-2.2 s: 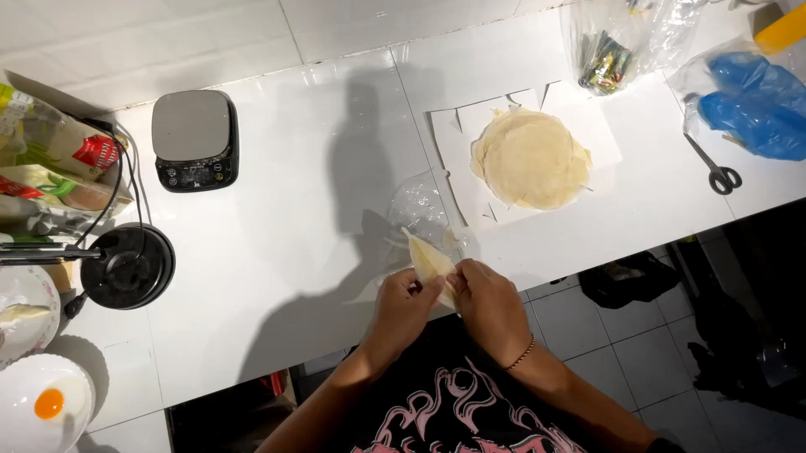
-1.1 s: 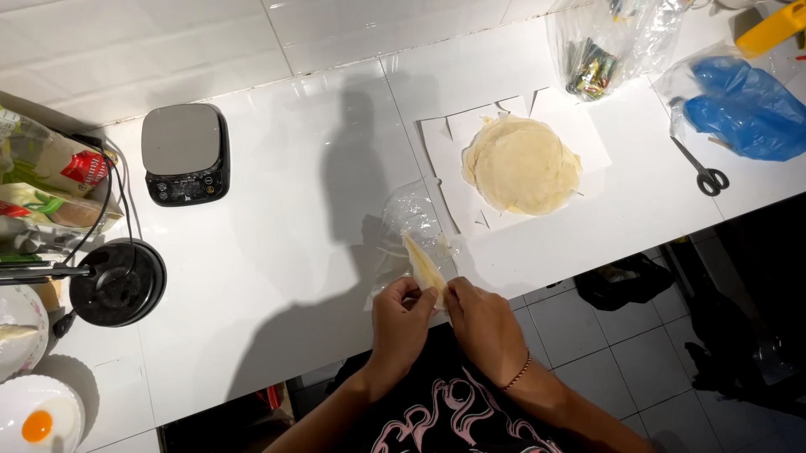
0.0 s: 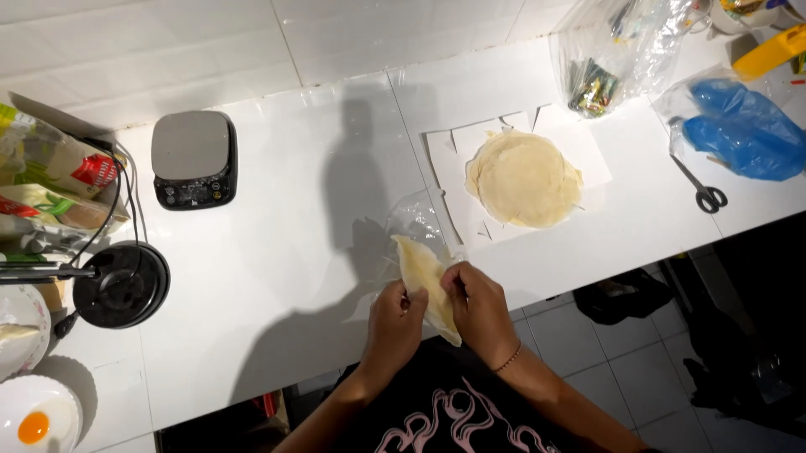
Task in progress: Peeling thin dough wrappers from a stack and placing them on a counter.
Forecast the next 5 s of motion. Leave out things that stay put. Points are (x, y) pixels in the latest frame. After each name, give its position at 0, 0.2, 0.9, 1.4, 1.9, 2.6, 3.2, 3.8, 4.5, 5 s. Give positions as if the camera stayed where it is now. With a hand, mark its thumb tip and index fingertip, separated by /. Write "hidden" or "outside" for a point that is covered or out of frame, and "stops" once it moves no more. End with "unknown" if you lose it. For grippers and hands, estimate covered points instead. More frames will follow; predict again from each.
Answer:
round thin dough wrapper: (431, 279) (416, 266) (448, 272) (449, 261) (466, 262) (511, 248) (578, 233) (540, 261) (525, 286) (467, 281)
round yellowish dough wrappers: hidden hidden (424, 270) (416, 261) (415, 274) (418, 280) (369, 259) (415, 244) (425, 240) (425, 240)
left hand: (423, 290)/(419, 305) (426, 287)/(430, 294) (429, 282)/(430, 290) (419, 274)/(426, 278) (395, 278)/(398, 285) (379, 268)/(369, 275) (342, 259)/(344, 252) (416, 261)/(398, 240) (474, 280)/(449, 300) (459, 265)/(468, 267)
right hand: (452, 283)/(446, 289) (432, 299)/(442, 265) (470, 270)/(465, 273) (462, 278)/(471, 303) (499, 255)/(494, 265) (551, 215)/(547, 225) (638, 206)/(635, 220) (634, 248)/(621, 253) (588, 259)/(582, 241) (484, 276)/(487, 255)

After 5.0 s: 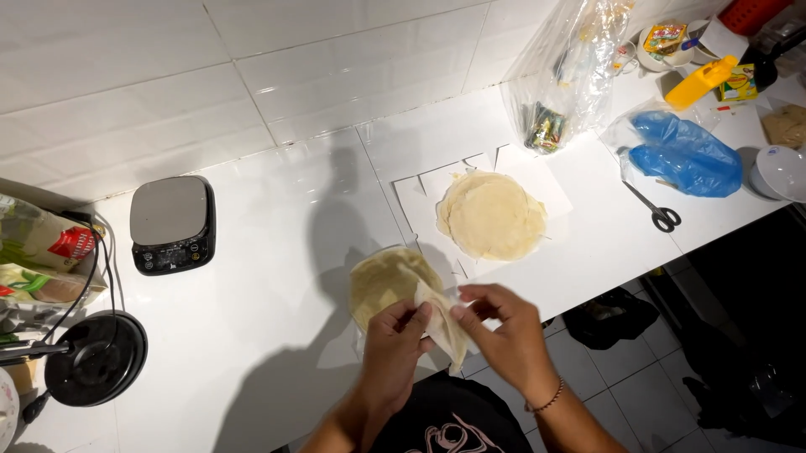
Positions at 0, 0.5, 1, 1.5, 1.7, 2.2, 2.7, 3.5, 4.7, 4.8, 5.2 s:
round thin dough wrapper: (440, 320) (432, 328) (426, 315) (414, 310) (421, 313) (423, 310) (418, 307) (421, 306) (475, 354) (488, 361) (485, 332)
left hand: (431, 305)/(440, 306) (422, 318)/(429, 327) (438, 326)/(428, 341) (419, 312)/(416, 315) (418, 310)/(413, 316) (431, 321)/(436, 332) (422, 306)/(428, 316) (421, 323)/(414, 338) (419, 327)/(406, 337) (412, 323)/(401, 333) (402, 321)/(398, 325)
right hand: (455, 313)/(456, 292) (439, 318)/(437, 325) (444, 312)/(439, 301) (431, 329)/(433, 317) (439, 315)/(437, 332) (440, 308)/(446, 331) (434, 327)/(439, 324) (445, 308)/(445, 294) (459, 329)/(462, 318) (464, 328)/(468, 314) (462, 321)/(478, 289)

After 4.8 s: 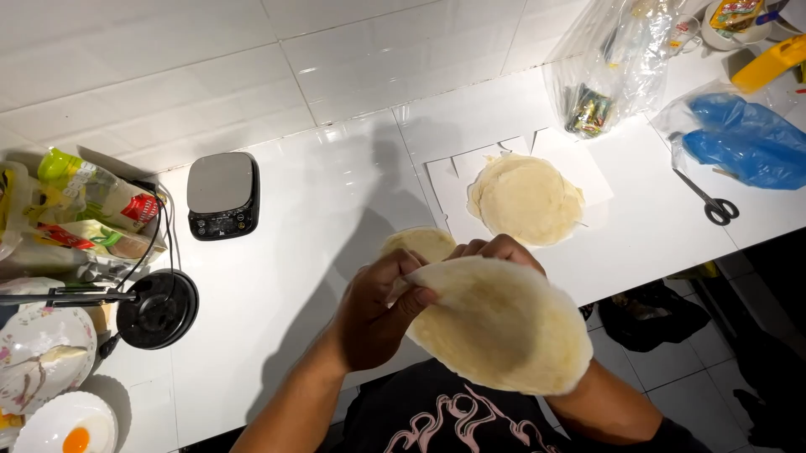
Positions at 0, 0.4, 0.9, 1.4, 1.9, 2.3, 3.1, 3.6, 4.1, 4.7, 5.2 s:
round thin dough wrapper: (499, 325) (498, 299) (469, 289) (434, 275) (454, 339) (433, 322) (432, 337) (433, 327) (431, 328) (426, 307) (433, 308)
left hand: (428, 284)/(418, 295) (417, 280)/(414, 285) (394, 251)/(400, 267) (405, 278)/(386, 267) (459, 300)/(455, 299) (436, 288)/(442, 291) (423, 301)/(427, 304) (435, 297)/(428, 302) (418, 297)/(410, 318) (407, 301)/(390, 327) (417, 275)/(417, 279)
right hand: (477, 291)/(483, 280) (478, 290)/(497, 261) (484, 301)/(525, 259) (474, 272)/(467, 263) (461, 274)/(462, 253) (433, 293)/(446, 281) (430, 289)/(430, 299) (444, 284)/(444, 299) (445, 282)/(447, 304) (454, 269)/(458, 282) (481, 267)/(473, 279)

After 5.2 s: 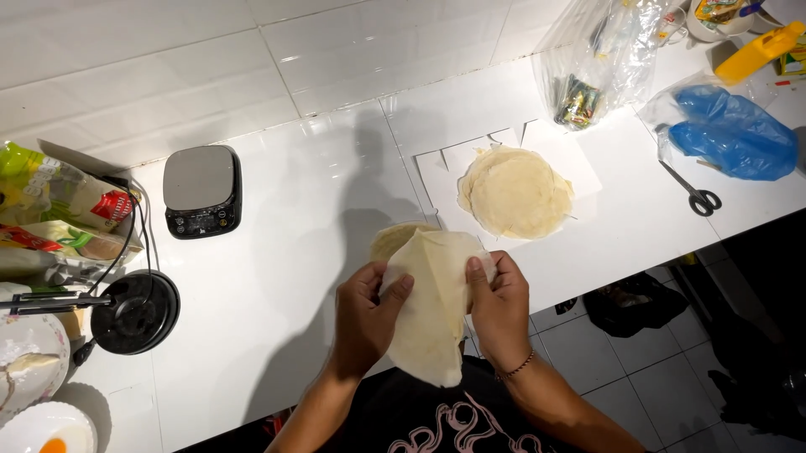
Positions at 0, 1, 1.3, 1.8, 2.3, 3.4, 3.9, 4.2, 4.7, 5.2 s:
round thin dough wrapper: (428, 305) (431, 294) (421, 288) (393, 288) (340, 276) (388, 302) (479, 278) (503, 327) (474, 275) (435, 258)
round thin dough wrapper: (458, 271) (471, 282) (475, 286) (473, 280) (523, 269) (519, 194) stops
left hand: (413, 272)/(412, 276) (433, 284)/(414, 306) (398, 258)/(403, 297) (356, 269)/(374, 290) (289, 265)/(307, 271) (374, 295)/(383, 295) (433, 287)/(421, 268) (446, 373)/(452, 287) (472, 257)/(465, 259) (421, 251)/(423, 250)
right hand: (476, 262)/(469, 274) (439, 272)/(443, 281) (494, 237)/(483, 256) (507, 243)/(501, 262) (565, 239)/(561, 259) (439, 292)/(424, 271) (536, 276)/(526, 257) (569, 298)/(561, 290) (578, 267)/(591, 274) (438, 279)/(443, 246)

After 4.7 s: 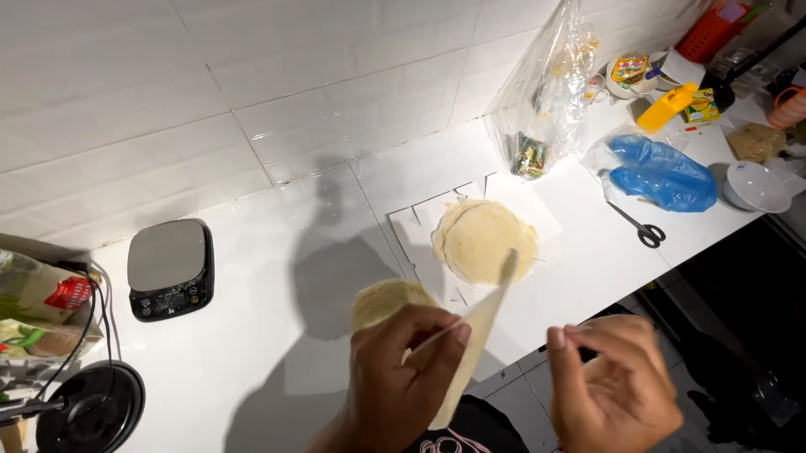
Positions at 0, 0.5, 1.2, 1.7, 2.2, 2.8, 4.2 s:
round thin dough wrapper: (466, 346) (422, 321) (403, 299) (392, 322) (396, 340) (399, 354) (385, 371)
left hand: (463, 329)/(456, 330) (407, 315)/(409, 314) (412, 325)/(408, 320) (414, 334)/(412, 330) (422, 359)/(424, 356) (416, 367)/(419, 366) (429, 400)/(425, 401)
right hand: (558, 326)/(571, 333) (427, 343)/(429, 310) (418, 322)/(415, 318) (421, 337)/(416, 340) (426, 362)/(424, 357) (422, 372)/(419, 369) (437, 412)/(441, 395)

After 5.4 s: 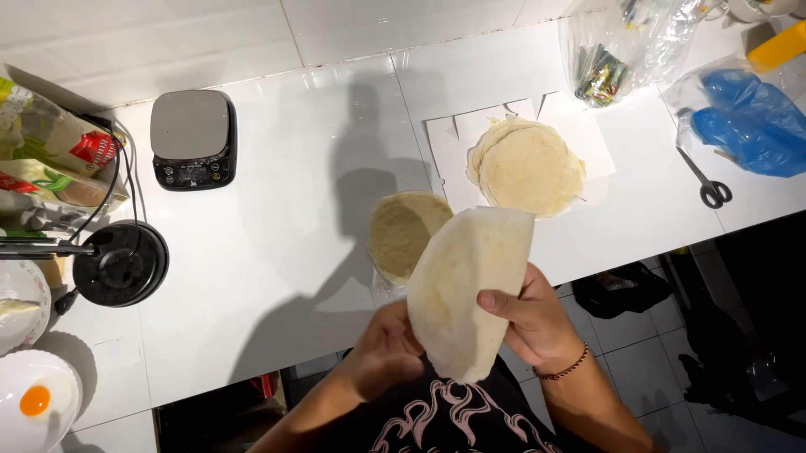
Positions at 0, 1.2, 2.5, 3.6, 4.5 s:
round thin dough wrapper: (469, 292) (522, 298) (475, 320) (435, 299) (462, 304)
left hand: (426, 365)/(464, 311) (420, 283)/(392, 253) (444, 327)/(446, 307) (444, 296)/(446, 288) (474, 329)/(439, 256)
right hand: (480, 298)/(465, 263) (542, 335)/(552, 341) (511, 328)/(509, 313) (449, 302)/(443, 294) (489, 311)/(485, 303)

